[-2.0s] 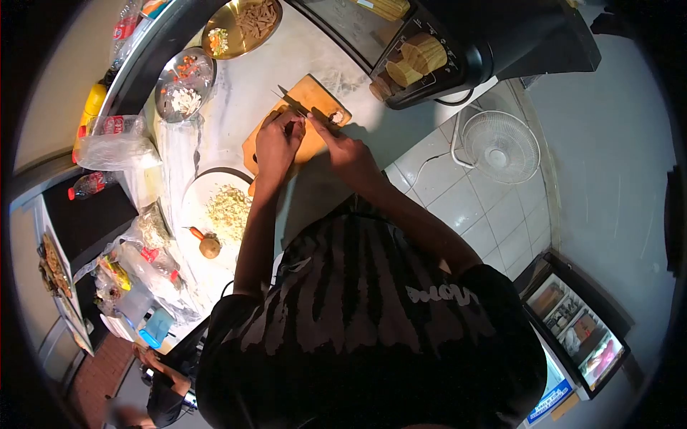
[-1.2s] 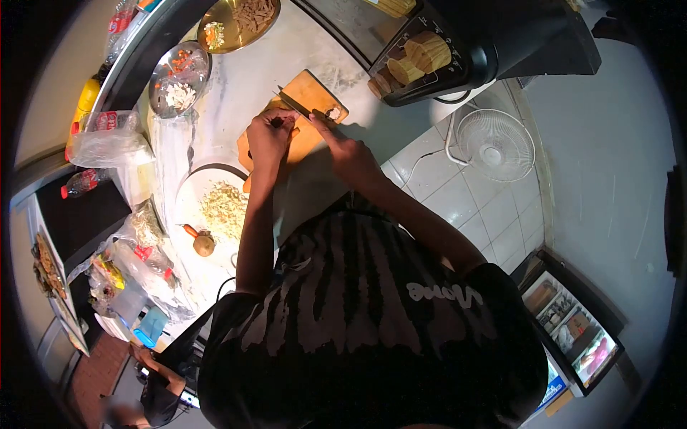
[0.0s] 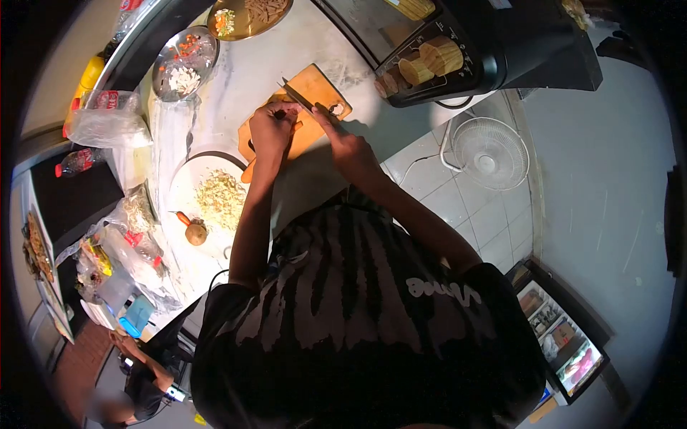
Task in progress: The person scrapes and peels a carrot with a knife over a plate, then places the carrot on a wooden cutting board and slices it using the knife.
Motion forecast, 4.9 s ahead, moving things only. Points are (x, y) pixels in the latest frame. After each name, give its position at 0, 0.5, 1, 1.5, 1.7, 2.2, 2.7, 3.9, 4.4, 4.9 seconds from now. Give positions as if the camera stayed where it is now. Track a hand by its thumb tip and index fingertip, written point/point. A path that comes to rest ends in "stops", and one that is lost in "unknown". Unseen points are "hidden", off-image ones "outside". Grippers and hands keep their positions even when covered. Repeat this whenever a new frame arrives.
kitchen knife: (312, 109) (320, 107) (323, 117) (331, 108) (336, 108) (322, 120) (277, 150) (294, 112) (321, 112) (331, 97)
left hand: (295, 107)/(297, 104) (297, 105)/(295, 103) (299, 107)/(296, 99) (302, 110)/(295, 101) (305, 115)/(295, 103) (300, 107)/(299, 103) (248, 139)/(246, 132) (256, 132)/(246, 126) (286, 112)/(279, 108) (295, 107)/(284, 103)
right hand: (338, 145)/(319, 109) (336, 126)/(327, 97) (338, 122)/(325, 104) (343, 117)/(334, 96) (349, 120)/(342, 94) (337, 134)/(330, 107) (298, 155)/(276, 130) (317, 142)/(297, 106) (348, 130)/(324, 105) (358, 117)/(333, 92)

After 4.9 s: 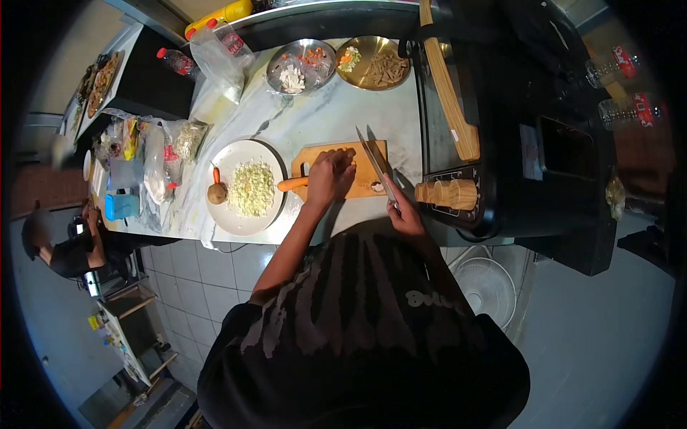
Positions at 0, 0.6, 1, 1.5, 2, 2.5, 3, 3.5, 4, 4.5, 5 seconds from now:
left hand: (352, 165)/(347, 156) (356, 166)/(358, 161) (338, 143)/(332, 141) (239, 192)/(236, 189) (235, 193)/(229, 180) (356, 173)/(357, 164) (353, 178)/(356, 175) (348, 169)/(346, 160) (356, 164)/(353, 161) stops
right hand: (390, 202)/(385, 172) (388, 198)/(386, 169) (388, 195)/(389, 168) (384, 199)/(384, 168) (387, 200)/(385, 171) (385, 202)/(384, 173) (385, 205)/(385, 177) (379, 210)/(377, 184) stops

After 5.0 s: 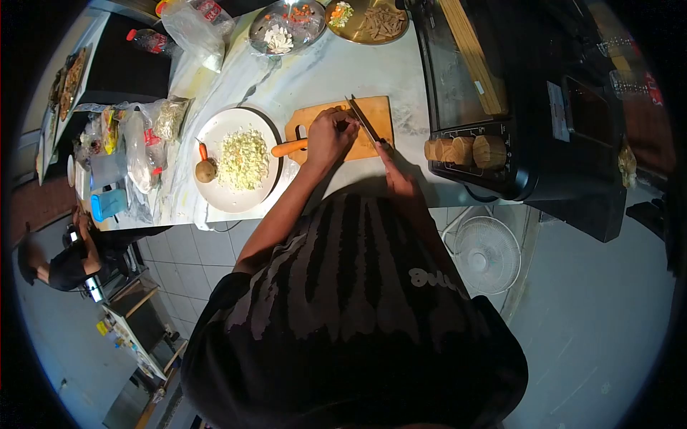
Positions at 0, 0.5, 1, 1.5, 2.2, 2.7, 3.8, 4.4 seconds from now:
kitchen knife: (372, 135) (371, 133) (376, 130) (382, 94) (362, 90) (358, 91) (374, 135) (372, 132)
right hand: (388, 170)/(379, 147) (385, 168)/(378, 144) (393, 159)/(389, 132) (367, 125)/(376, 122) (361, 116)/(366, 113) (359, 115)/(365, 112) (385, 166)/(381, 136) (382, 171)/(379, 140)

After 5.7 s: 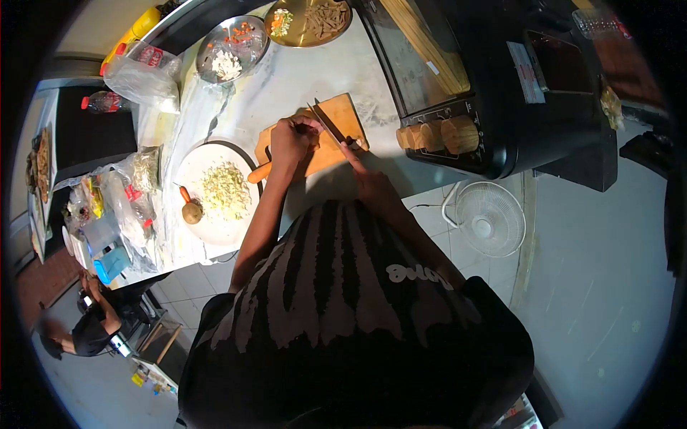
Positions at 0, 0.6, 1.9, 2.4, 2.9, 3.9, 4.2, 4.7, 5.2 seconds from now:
kitchen knife: (337, 138) (336, 138) (335, 143) (345, 138) (317, 145) (252, 183) (362, 117) (333, 94) (314, 108)
left hand: (317, 127)/(319, 126) (316, 128)/(316, 126) (316, 129)/(315, 125) (322, 129)/(317, 124) (292, 132)/(288, 128) (222, 195)/(199, 194) (237, 157)/(226, 146) (276, 170)/(275, 160) (216, 173)/(216, 167)
right hand: (355, 173)/(346, 143) (358, 172)/(346, 141) (354, 163)/(344, 137) (362, 160)/(355, 137) (338, 159)/(325, 136) (275, 186)/(250, 167) (348, 135)/(351, 119) (329, 119)/(341, 108) (293, 121)/(301, 117)

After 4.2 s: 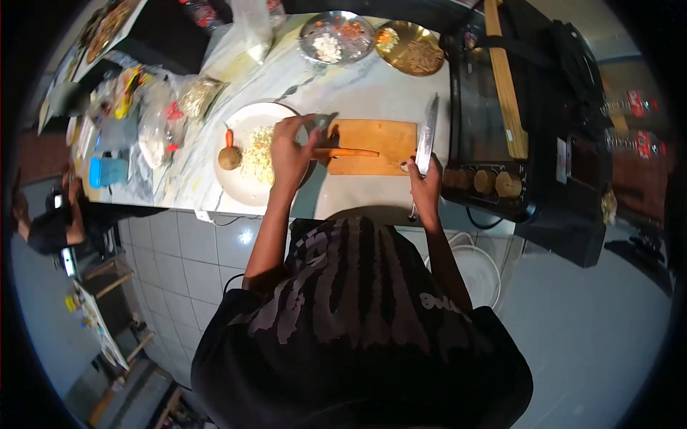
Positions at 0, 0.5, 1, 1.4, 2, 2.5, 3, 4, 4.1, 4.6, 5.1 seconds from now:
kitchen knife: (425, 148) (409, 120) (399, 123) (281, 125) (422, 181) (397, 171) (395, 165) (394, 160) (394, 159) (397, 162) (403, 149)
left hand: (316, 127)/(311, 113) (342, 156)/(344, 148) (283, 132)/(284, 127) (240, 120)/(242, 114) (377, 130)/(377, 122) (388, 143)/(390, 133) (387, 143)/(388, 136) (385, 138)/(386, 135) (385, 137)/(386, 135) (384, 138)/(385, 134) (383, 136)/(390, 122)
right hand: (408, 157)/(414, 146) (396, 138)/(409, 134) (376, 124)/(383, 125) (282, 147)/(291, 141) (409, 185)/(420, 172) (391, 201)/(405, 179) (391, 198)/(399, 173) (395, 190)/(400, 167) (395, 192)/(397, 172) (397, 191)/(405, 163) (399, 167)/(393, 174)

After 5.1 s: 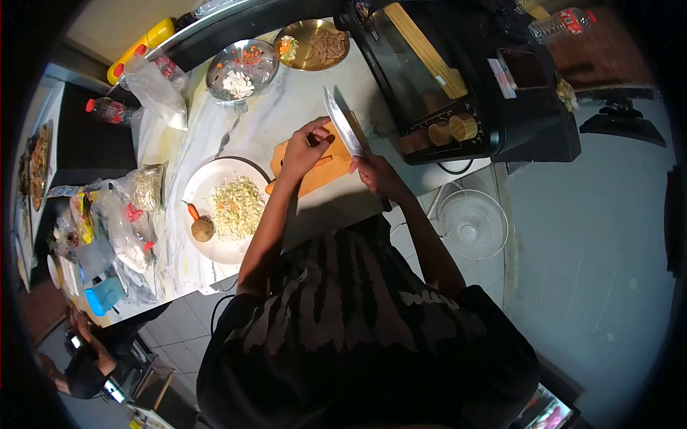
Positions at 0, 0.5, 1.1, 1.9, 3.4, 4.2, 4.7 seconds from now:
kitchen knife: (350, 142) (354, 148) (366, 144) (307, 127) (359, 127) (342, 146) (343, 152)
left hand: (326, 138)/(326, 122) (320, 140)/(331, 131) (319, 135)/(329, 121) (275, 155)/(278, 133) (332, 171)/(327, 164) (305, 144)/(302, 141) (314, 149)/(308, 143)
right hand: (355, 159)/(353, 168) (362, 158)/(364, 182) (359, 159)/(366, 177) (292, 152)/(301, 151) (351, 151)/(353, 153) (357, 164)/(348, 148) (366, 178)/(350, 154)

